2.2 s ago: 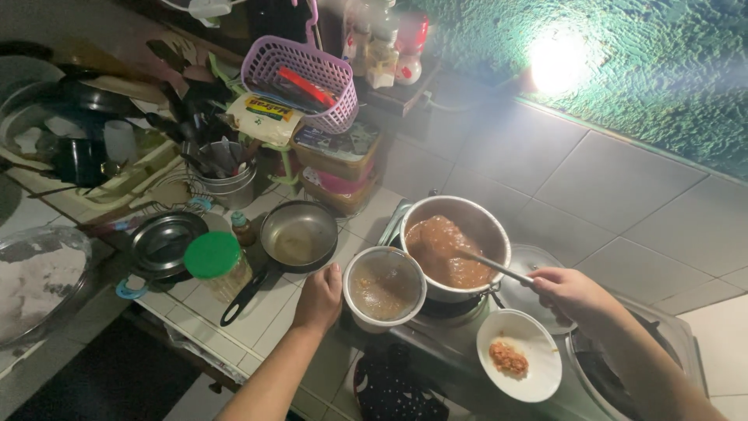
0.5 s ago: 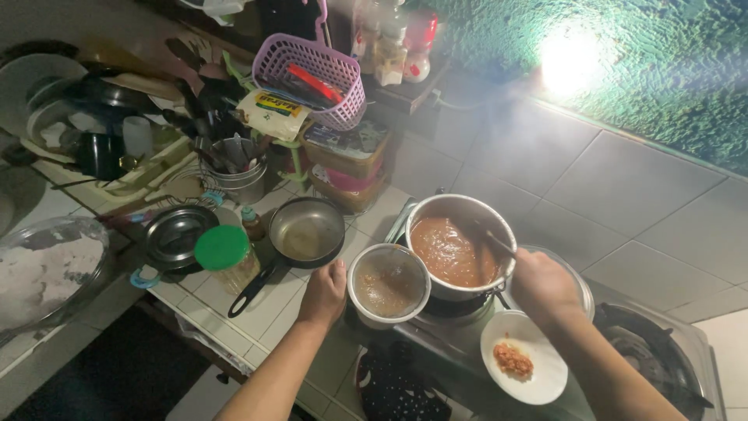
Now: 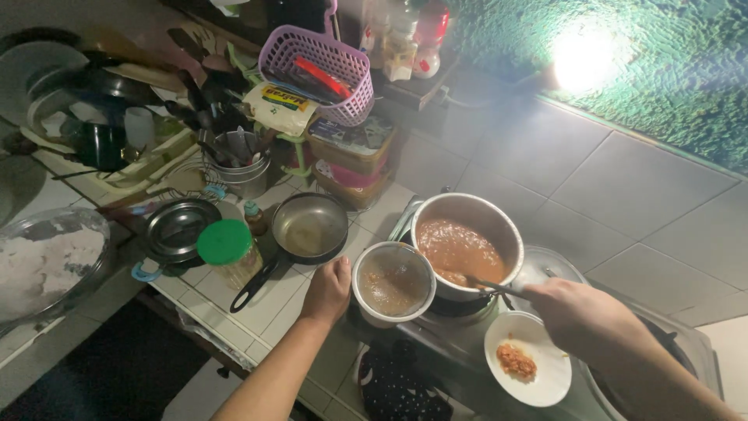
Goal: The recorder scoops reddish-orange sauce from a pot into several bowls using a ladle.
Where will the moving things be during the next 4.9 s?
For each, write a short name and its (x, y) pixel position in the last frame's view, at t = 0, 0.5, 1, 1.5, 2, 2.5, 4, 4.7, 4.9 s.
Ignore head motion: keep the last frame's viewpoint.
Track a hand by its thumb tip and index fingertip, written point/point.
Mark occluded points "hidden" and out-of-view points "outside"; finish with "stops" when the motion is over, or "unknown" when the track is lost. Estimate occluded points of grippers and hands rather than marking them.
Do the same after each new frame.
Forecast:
long-handled ladle: (491, 285) (478, 243) (512, 273) (504, 253) (522, 248) (507, 261) (496, 268) (505, 276) (501, 284)
right hand: (556, 310)/(527, 297) (527, 279)/(513, 266) (543, 278)/(539, 290) (556, 279)/(542, 284) (558, 304)/(550, 282) (538, 311)/(534, 293) (520, 273)/(512, 264) (532, 281)/(522, 275) (533, 280)/(520, 279)

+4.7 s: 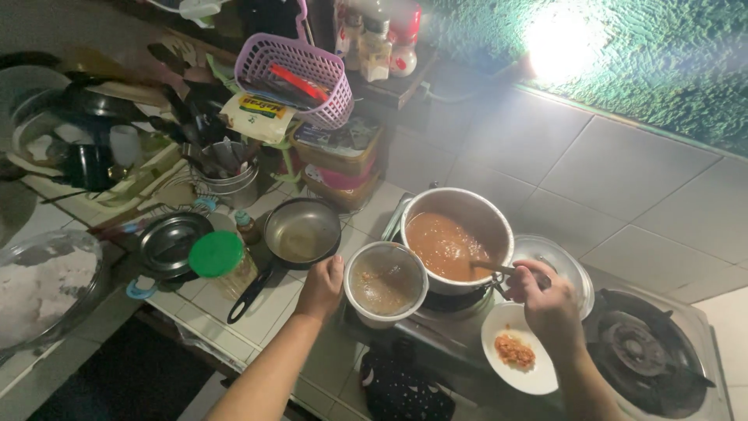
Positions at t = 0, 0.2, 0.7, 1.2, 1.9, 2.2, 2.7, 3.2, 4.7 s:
long-handled ladle: (496, 268) (493, 275) (494, 275) (491, 270) (457, 300) (463, 301) (503, 263) (495, 262) (459, 296)
right hand: (522, 270)/(513, 265) (524, 269)/(512, 269) (545, 272)/(527, 273) (560, 278)/(535, 279) (511, 363)/(499, 341) (514, 353)/(500, 337) (572, 272)/(550, 269) (517, 268)/(509, 262) (519, 365)/(503, 339)

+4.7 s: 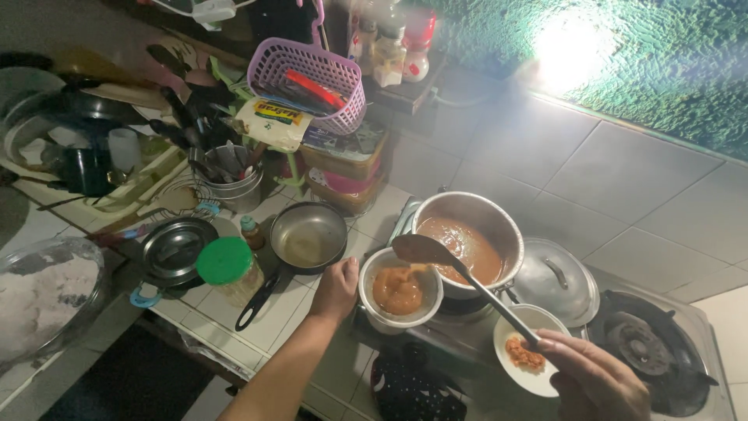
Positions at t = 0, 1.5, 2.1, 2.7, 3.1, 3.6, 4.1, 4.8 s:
long-handled ladle: (491, 299) (509, 267) (529, 255) (484, 290) (466, 298) (463, 327) (473, 313) (469, 325)
right hand: (555, 367)/(538, 341) (547, 262)/(532, 261) (602, 251)/(579, 257) (547, 371)/(536, 344) (507, 355)/(490, 339) (528, 363)/(500, 332) (521, 360)/(503, 326) (518, 372)/(500, 349)

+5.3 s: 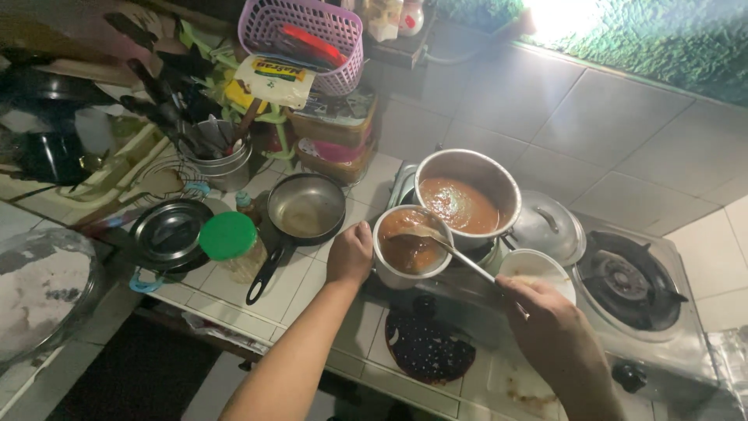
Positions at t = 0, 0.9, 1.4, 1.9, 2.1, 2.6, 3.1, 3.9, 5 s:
long-handled ladle: (467, 262) (494, 278) (475, 254) (483, 261) (494, 246) (475, 247) (492, 271) (484, 264) (476, 253)
right hand: (504, 301)/(496, 282) (553, 323)/(532, 300) (529, 296)/(507, 268) (536, 296)/(510, 271) (546, 290)/(529, 264) (526, 291)/(505, 264) (556, 314)/(526, 286) (544, 306)/(514, 281) (527, 282)/(505, 260)

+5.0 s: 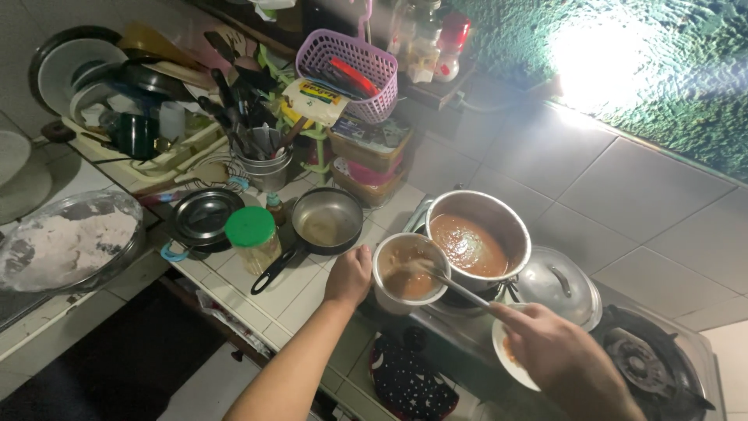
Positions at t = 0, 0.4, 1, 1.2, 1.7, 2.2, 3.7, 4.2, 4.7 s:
long-handled ladle: (463, 292) (474, 301) (461, 302) (455, 298) (442, 297) (454, 307) (454, 312) (455, 292) (447, 287)
right hand: (509, 335)/(490, 307) (526, 343)/(509, 326) (503, 349)/(490, 325) (497, 348)/(484, 329) (467, 343)/(465, 321) (493, 365)/(479, 341) (494, 364)/(474, 331) (492, 351)/(481, 325) (484, 337)/(470, 316)

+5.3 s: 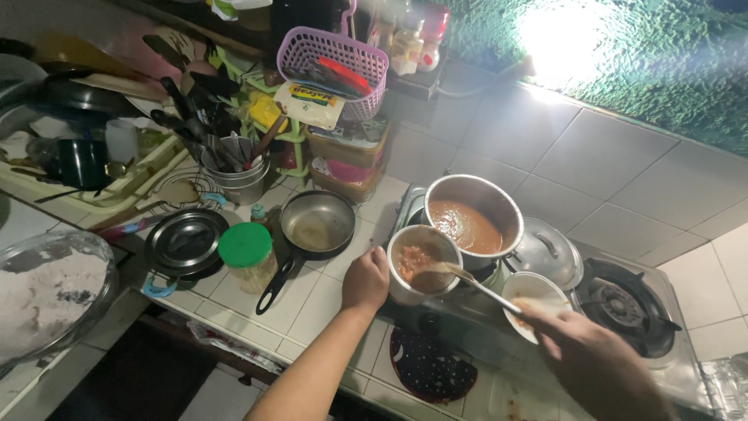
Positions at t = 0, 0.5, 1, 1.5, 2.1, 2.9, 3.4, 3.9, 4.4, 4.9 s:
long-handled ladle: (489, 294) (497, 274) (477, 282) (490, 282) (481, 279) (475, 290) (492, 298) (490, 282) (480, 287) (484, 290)
right hand: (538, 338)/(511, 308) (533, 321)/(521, 298) (510, 316)/(502, 309) (532, 325)/(512, 308) (519, 318)/(507, 302) (519, 342)/(508, 312) (541, 353)/(518, 313) (530, 337)/(516, 311) (517, 329)/(504, 308) (532, 341)/(516, 313)

